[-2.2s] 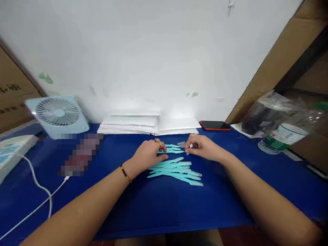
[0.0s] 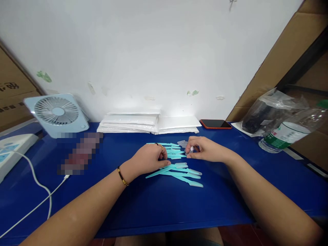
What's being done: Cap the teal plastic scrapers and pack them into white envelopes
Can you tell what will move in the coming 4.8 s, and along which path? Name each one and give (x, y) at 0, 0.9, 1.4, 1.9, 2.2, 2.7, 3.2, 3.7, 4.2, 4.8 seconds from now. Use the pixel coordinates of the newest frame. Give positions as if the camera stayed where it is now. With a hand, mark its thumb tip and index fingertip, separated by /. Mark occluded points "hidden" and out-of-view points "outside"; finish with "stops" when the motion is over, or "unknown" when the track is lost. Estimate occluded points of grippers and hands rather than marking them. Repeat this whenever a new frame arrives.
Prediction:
teal plastic scraper: (179, 178) (179, 178) (179, 178) (179, 178) (179, 178) (179, 178) (179, 178) (174, 164) (167, 152) hidden
teal plastic scraper: (177, 174) (177, 174) (177, 174) (177, 174) (177, 174) (177, 173) (168, 149) hidden hidden hidden
teal plastic scraper: (179, 169) (179, 169) (179, 169) (177, 167) (174, 161) hidden hidden hidden hidden hidden
teal plastic scraper: (166, 169) (166, 169) (170, 163) hidden hidden hidden hidden hidden hidden hidden
left hand: (169, 163)/(165, 160) (168, 154)/(165, 156) (171, 167)/(165, 165) (172, 168)/(168, 164) (168, 160)/(164, 161) (174, 173)/(171, 170) (165, 152)/(162, 151) (172, 164)/(168, 166) (165, 155)/(165, 149) (157, 144)/(161, 140)
right hand: (188, 158)/(188, 154) (184, 154)/(185, 155) (183, 167)/(185, 164) (191, 158)/(191, 157) (191, 164)/(192, 163) (192, 161)/(192, 160) (189, 152)/(190, 150) (191, 167)/(193, 164) (193, 148)/(190, 148) (193, 139)/(189, 140)

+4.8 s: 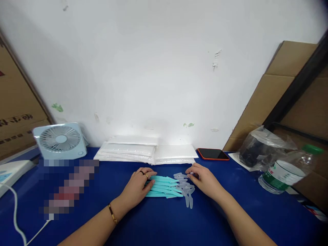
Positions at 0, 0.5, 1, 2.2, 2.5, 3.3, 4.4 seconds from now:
left hand: (153, 180)/(158, 174) (152, 181)/(153, 180) (151, 176)/(151, 180) (157, 181)/(158, 184) (156, 180)/(158, 178) (159, 184)/(159, 184) (160, 178)/(161, 179)
right hand: (190, 175)/(186, 175) (185, 177)/(184, 177) (187, 176)/(184, 175) (184, 180)/(181, 180) (183, 175)/(178, 173) (184, 178)/(183, 177) (180, 179)/(179, 179)

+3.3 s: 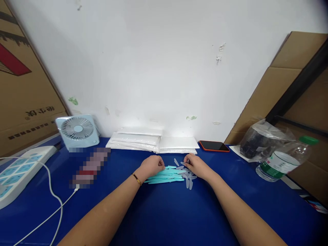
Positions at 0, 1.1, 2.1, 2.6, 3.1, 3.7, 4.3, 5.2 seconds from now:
teal plastic scraper: (165, 167) (168, 164) (178, 155) (167, 163) hidden hidden hidden hidden
teal plastic scraper: hidden hidden (169, 171) (167, 159) (166, 161) (166, 160) (166, 160) hidden
teal plastic scraper: hidden hidden hidden hidden hidden (164, 171) (165, 168) (167, 161)
clear plastic cap: (183, 163) (180, 165) (188, 158) hidden hidden hidden hidden hidden
left hand: (163, 168)/(163, 168) (164, 163)/(165, 164) (166, 173)/(167, 172) (161, 159)/(161, 160) (163, 162)/(164, 160) (162, 173)/(163, 170) (160, 167)/(160, 170) (161, 162)/(161, 164)
right hand: (186, 164)/(185, 164) (182, 164)/(181, 164) (190, 158)/(188, 158) (179, 160)/(176, 160) (181, 156)/(176, 154) (180, 156)/(175, 153) (187, 162)/(186, 163) (180, 162)/(179, 163)

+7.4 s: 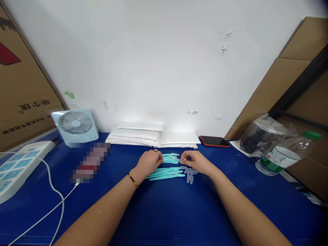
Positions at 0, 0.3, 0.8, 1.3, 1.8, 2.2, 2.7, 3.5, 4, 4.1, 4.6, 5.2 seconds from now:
teal plastic scraper: hidden hidden (167, 169) (165, 162) (164, 156) (165, 156) (165, 155) hidden hidden hidden hidden hidden
teal plastic scraper: hidden hidden hidden hidden hidden hidden hidden (166, 170) (167, 169) (166, 168) (166, 160) (167, 159)
clear plastic cap: hidden hidden hidden hidden hidden hidden hidden (184, 168) (182, 167) (182, 166) (180, 160) (179, 158)
clear plastic cap: hidden hidden (190, 164) (184, 158) (181, 151) (179, 152) (181, 151) hidden hidden hidden hidden hidden
left hand: (162, 160)/(161, 162) (163, 160)/(162, 162) (169, 171)/(166, 167) (165, 161)/(163, 161) (164, 156)/(162, 158) (165, 157)/(163, 159) (166, 157)/(163, 159) (166, 170)/(164, 165) (161, 169)/(161, 171) (161, 167)/(161, 170) (161, 161)/(160, 163) (164, 159)/(162, 162)
right hand: (181, 161)/(182, 163) (180, 161)/(181, 163) (189, 159)/(190, 160) (186, 159)/(184, 158) (185, 154)/(183, 150) (183, 156)/(182, 152) (184, 155)/(183, 152) (184, 161)/(182, 161) (186, 167)/(184, 166) (187, 166)/(184, 166) (184, 162)/(181, 163) (183, 159)/(180, 160)

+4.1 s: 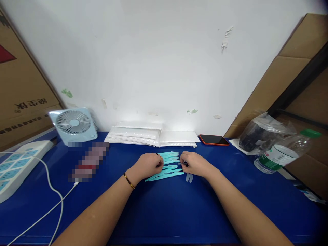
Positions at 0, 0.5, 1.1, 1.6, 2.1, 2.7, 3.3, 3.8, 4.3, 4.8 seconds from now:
teal plastic scraper: (166, 167) (166, 159) (166, 158) (167, 158) hidden hidden hidden hidden hidden hidden
teal plastic scraper: hidden hidden hidden hidden (166, 168) (166, 156) (166, 157) hidden hidden hidden
clear plastic cap: hidden hidden hidden hidden hidden hidden hidden (194, 168) (190, 167) (182, 166)
clear plastic cap: hidden hidden hidden hidden (184, 166) (180, 154) (176, 156) hidden hidden hidden
clear plastic cap: (181, 165) (179, 159) (179, 157) hidden hidden hidden hidden hidden hidden hidden
left hand: (160, 166)/(160, 168) (160, 160)/(160, 162) (163, 157)/(161, 161) (166, 163)/(166, 158) (164, 166)/(162, 168) (165, 155)/(162, 160) (166, 156)/(164, 161) (163, 166)/(165, 163) (161, 158)/(162, 159) (166, 166)/(163, 167)
right hand: (186, 164)/(183, 165) (183, 161)/(180, 161) (183, 158)/(179, 158) (181, 156)/(178, 156) (185, 166)/(186, 166) (183, 156)/(180, 157) (180, 158)/(177, 160) (191, 160)/(188, 160) (192, 169)/(189, 166) (186, 166)/(182, 166)

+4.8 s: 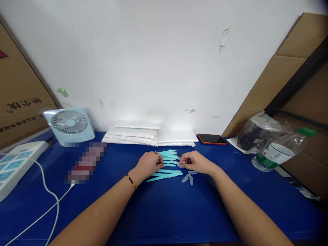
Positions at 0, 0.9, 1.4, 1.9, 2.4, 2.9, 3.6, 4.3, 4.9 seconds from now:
teal plastic scraper: hidden hidden (165, 177) (165, 177) (165, 177) (165, 177) (167, 175) (166, 158) (167, 162)
clear plastic cap: (186, 178) (186, 178) (186, 178) (186, 178) (186, 178) (186, 178) (184, 177) (182, 156) hidden
clear plastic cap: (193, 172) (191, 171) (189, 170) (186, 167) (184, 165) (180, 165) hidden hidden hidden
left hand: (164, 166)/(162, 167) (168, 166)/(167, 168) (164, 170)/(163, 171) (164, 166)/(162, 170) (165, 165)/(162, 169) (165, 166)/(162, 169) (166, 175)/(165, 174) (166, 159)/(163, 161) (166, 161)/(163, 165)
right hand: (184, 166)/(180, 165) (177, 167)/(177, 168) (193, 173)/(192, 171) (189, 166)/(188, 168) (190, 166)/(188, 166) (188, 165)/(185, 168) (187, 180)/(186, 180) (186, 159)/(187, 161) (188, 168)/(185, 165)

